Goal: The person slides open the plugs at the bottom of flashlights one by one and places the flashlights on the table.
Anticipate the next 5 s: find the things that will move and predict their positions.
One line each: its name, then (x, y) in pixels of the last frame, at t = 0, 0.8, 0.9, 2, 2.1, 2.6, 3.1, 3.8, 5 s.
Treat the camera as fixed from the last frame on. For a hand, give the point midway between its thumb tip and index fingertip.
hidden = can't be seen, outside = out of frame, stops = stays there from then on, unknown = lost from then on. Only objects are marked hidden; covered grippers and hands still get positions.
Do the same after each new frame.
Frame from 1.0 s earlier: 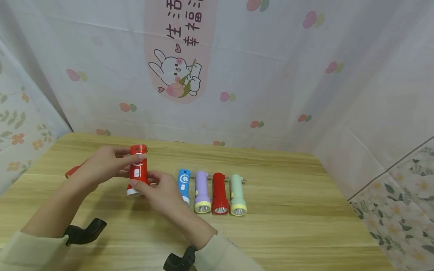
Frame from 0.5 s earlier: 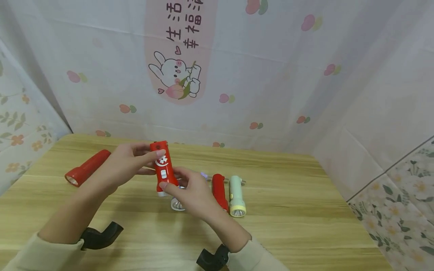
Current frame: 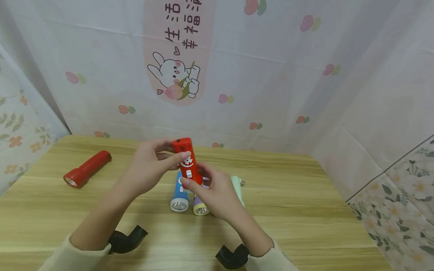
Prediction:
red flashlight with white logo and rim: (189, 165) (209, 163) (209, 165) (209, 171) (209, 172) (210, 174) (208, 174) (205, 176) (203, 182)
left hand: (189, 149) (211, 159) (210, 158) (204, 154) (204, 155) (205, 157) (205, 157) (203, 157) (204, 162)
right hand: (186, 172) (207, 171) (207, 172) (209, 179) (210, 180) (211, 181) (208, 182) (205, 185) (203, 191)

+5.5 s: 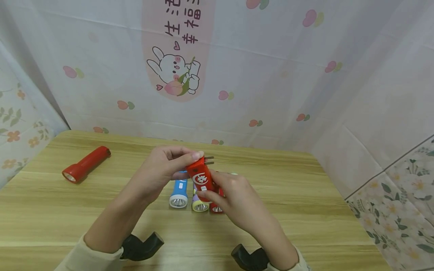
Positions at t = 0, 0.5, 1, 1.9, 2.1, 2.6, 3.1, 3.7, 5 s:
red flashlight with white logo and rim: (201, 178) (204, 173) (220, 175) (256, 187) (256, 188) (255, 193) (253, 194) stops
left hand: (203, 157) (206, 157) (227, 155) (259, 171) (259, 176) (257, 179) (257, 183) (256, 185) (245, 174)
right hand: (202, 188) (203, 182) (219, 181) (255, 192) (257, 194) (256, 198) (254, 200) (255, 202) (252, 195)

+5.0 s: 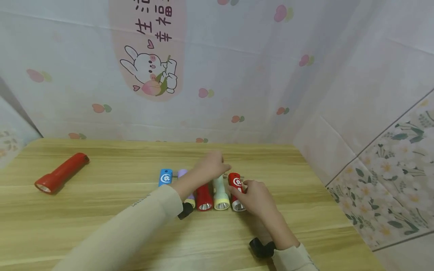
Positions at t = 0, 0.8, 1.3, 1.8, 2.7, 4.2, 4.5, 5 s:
large plain red flashlight: (63, 172) (63, 172) (64, 173) (65, 173) (72, 177) (100, 179) (100, 177) (113, 174)
left hand: (228, 170) (159, 165) (97, 146) (72, 151) (77, 161) (102, 164) (103, 161) (120, 159)
right hand: (237, 190) (204, 176) (154, 187) (114, 201) (88, 200) (94, 191) (95, 188) (109, 187)

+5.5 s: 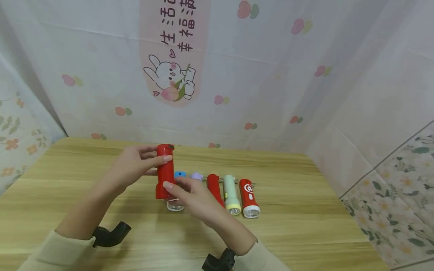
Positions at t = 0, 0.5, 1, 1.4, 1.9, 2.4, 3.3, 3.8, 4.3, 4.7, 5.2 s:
large plain red flashlight: (165, 172) (200, 171) (212, 172) (211, 174) (211, 177) (210, 178) (208, 181) (207, 180) (206, 181) (205, 184) (204, 185)
left hand: (168, 154) (202, 155) (217, 157) (205, 150) (206, 156) (206, 158) (206, 162) (206, 160) (206, 161) (205, 163) (205, 165)
right hand: (165, 184) (198, 179) (206, 178) (205, 179) (206, 181) (206, 182) (203, 188) (203, 188) (202, 189) (201, 192) (200, 195)

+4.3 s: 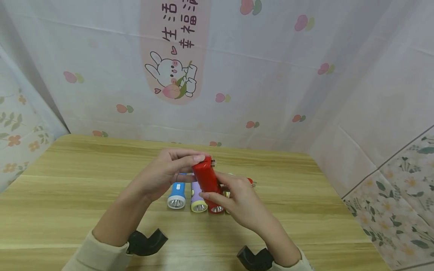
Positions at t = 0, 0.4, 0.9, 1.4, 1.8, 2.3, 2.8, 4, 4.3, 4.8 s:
large plain red flashlight: (207, 180) (206, 182) (204, 183) (203, 185) (202, 185) (204, 182) (196, 183) (154, 182) (154, 183) (157, 184)
left hand: (207, 160) (206, 161) (206, 163) (205, 165) (205, 166) (206, 159) (196, 163) (160, 167) (160, 169) (162, 172)
right hand: (203, 187) (202, 191) (201, 194) (200, 195) (200, 197) (200, 193) (191, 191) (148, 208) stops

